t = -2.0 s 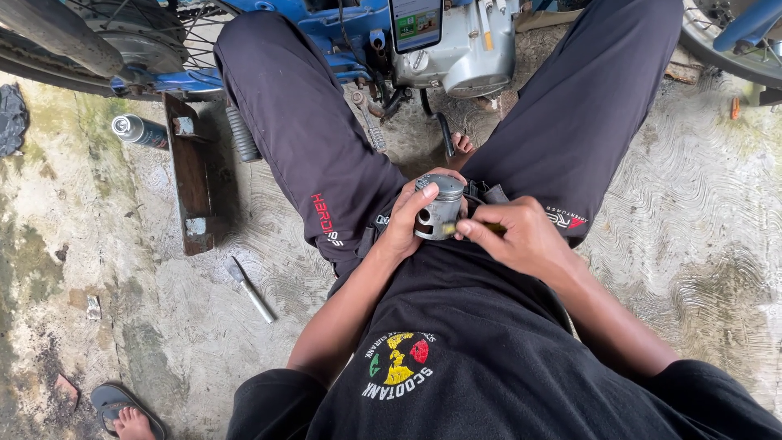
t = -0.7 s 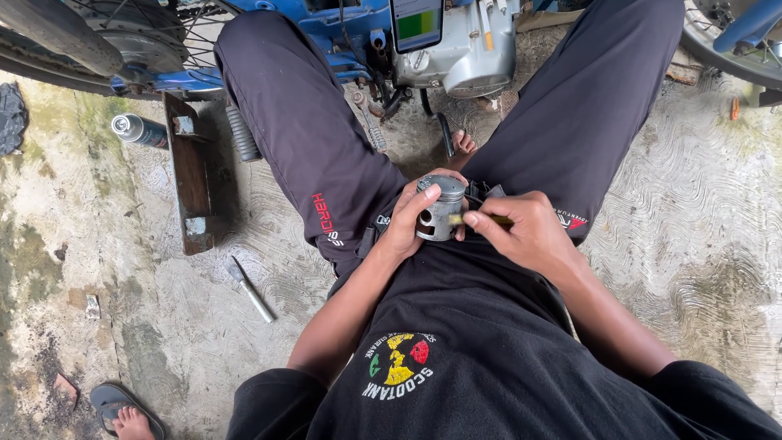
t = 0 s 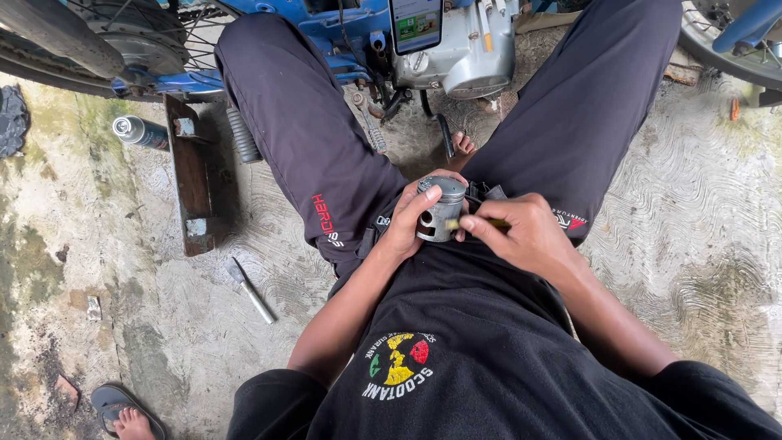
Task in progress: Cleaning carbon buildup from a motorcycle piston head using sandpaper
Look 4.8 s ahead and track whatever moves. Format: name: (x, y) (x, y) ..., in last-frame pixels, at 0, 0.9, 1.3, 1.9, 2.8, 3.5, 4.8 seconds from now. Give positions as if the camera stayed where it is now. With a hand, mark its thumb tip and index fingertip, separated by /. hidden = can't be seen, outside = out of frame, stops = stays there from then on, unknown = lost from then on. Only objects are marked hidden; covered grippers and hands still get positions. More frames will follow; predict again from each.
right hand: (462, 222)/(480, 239) (474, 210)/(489, 232) (470, 218)/(485, 236) (468, 218)/(482, 236) (465, 219)/(481, 238) (470, 210)/(486, 233) (459, 232)/(479, 248)

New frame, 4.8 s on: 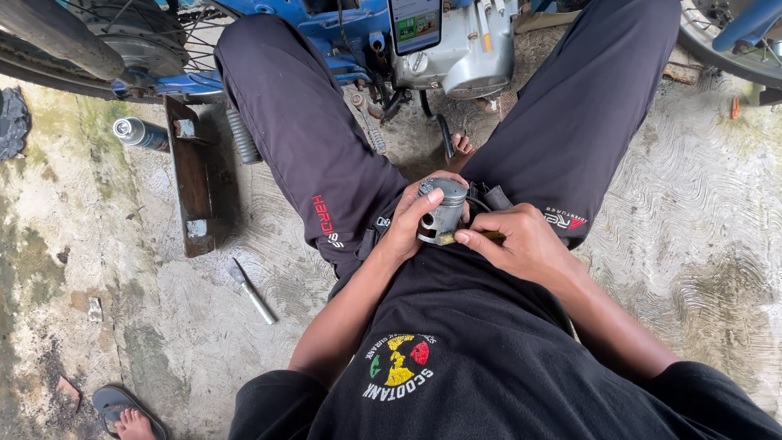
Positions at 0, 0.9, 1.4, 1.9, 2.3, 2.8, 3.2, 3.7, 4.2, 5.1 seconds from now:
folded yellowish sandpaper strip: (468, 236) (475, 224) (480, 222) (474, 238) (469, 241) (484, 220) (481, 218) (471, 236) (471, 242) (479, 227)
right hand: (459, 233)/(479, 249) (462, 222)/(481, 239) (473, 218)/(489, 237) (461, 237)/(483, 254) (459, 241)/(481, 255) (473, 214)/(492, 238) (473, 212)/(489, 236) (458, 235)/(479, 252) (460, 239)/(478, 257) (468, 224)/(483, 244)

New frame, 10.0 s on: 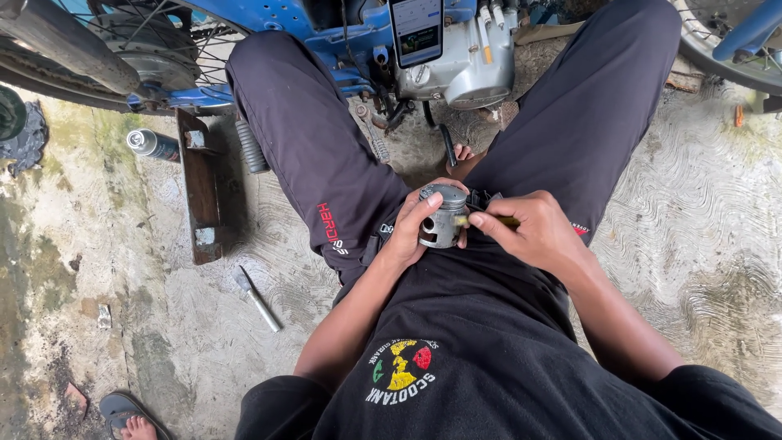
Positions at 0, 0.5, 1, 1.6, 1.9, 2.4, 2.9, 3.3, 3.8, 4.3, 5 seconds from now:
folded yellowish sandpaper strip: (484, 221) (471, 237) (480, 224) (470, 241) (475, 232) (478, 231) (483, 216) (480, 219) (470, 240) (475, 230) (472, 238)
right hand: (477, 214)/(492, 235) (463, 236)/(485, 251) (470, 221)/(490, 241) (460, 238)/(480, 253) (462, 230)/(482, 249) (466, 228)/(485, 245) (476, 210)/(488, 232) (474, 213)/(487, 236) (461, 239)/(478, 254) (461, 229)/(480, 247) (459, 236)/(480, 254)

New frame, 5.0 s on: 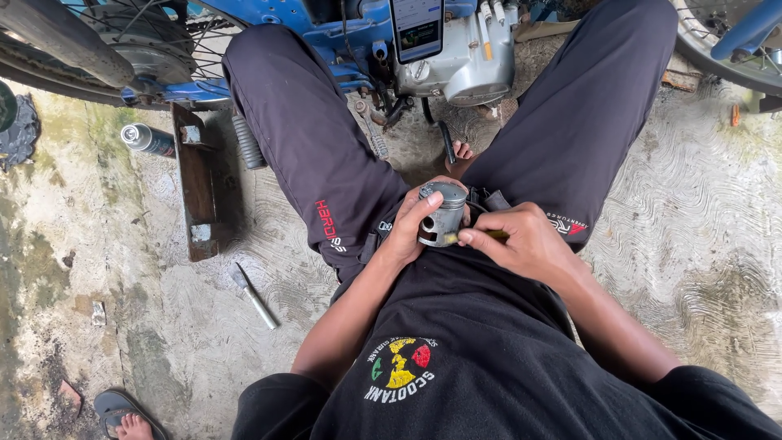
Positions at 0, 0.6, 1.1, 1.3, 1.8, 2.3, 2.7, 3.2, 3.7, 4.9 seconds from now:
folded yellowish sandpaper strip: (474, 236) (479, 224) (481, 234) (490, 219) (477, 235) (474, 231) (479, 225) (485, 217) (478, 232) (472, 234)
left hand: (438, 195)/(459, 185) (453, 211)/(467, 185) (446, 201)/(466, 191) stops
right hand: (462, 234)/(482, 252) (467, 221)/(482, 242) (468, 232)/(485, 251) (481, 212)/(497, 237) (463, 232)/(484, 251) (461, 229)/(481, 246) (466, 223)/(483, 242) (477, 213)/(489, 234) (466, 228)/(481, 248) (459, 231)/(476, 248)

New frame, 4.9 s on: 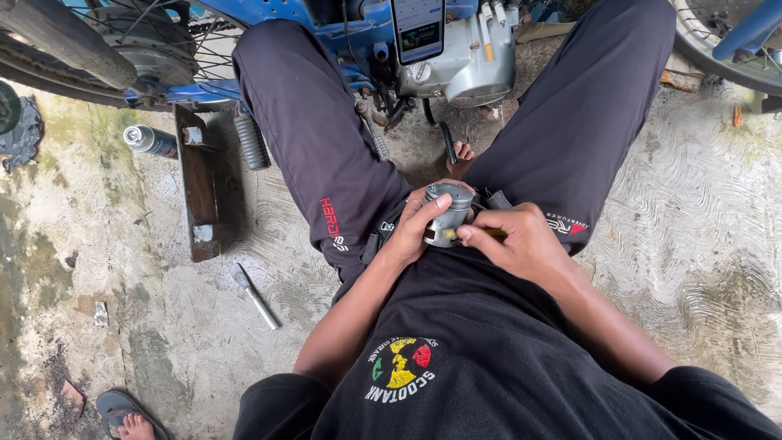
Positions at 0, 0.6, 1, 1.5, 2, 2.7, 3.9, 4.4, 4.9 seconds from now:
folded yellowish sandpaper strip: (473, 233) (474, 226) (474, 228) (473, 229) (483, 218) (478, 229) (473, 230) (482, 221) (480, 226)
right hand: (460, 230)/(476, 248) (460, 224)/(478, 244) (459, 225)/(479, 245) (457, 229)/(475, 246) (473, 212)/(486, 233) (464, 227)/(479, 244) (460, 228)/(477, 243) (472, 216)/(486, 233) (470, 223)/(487, 240)

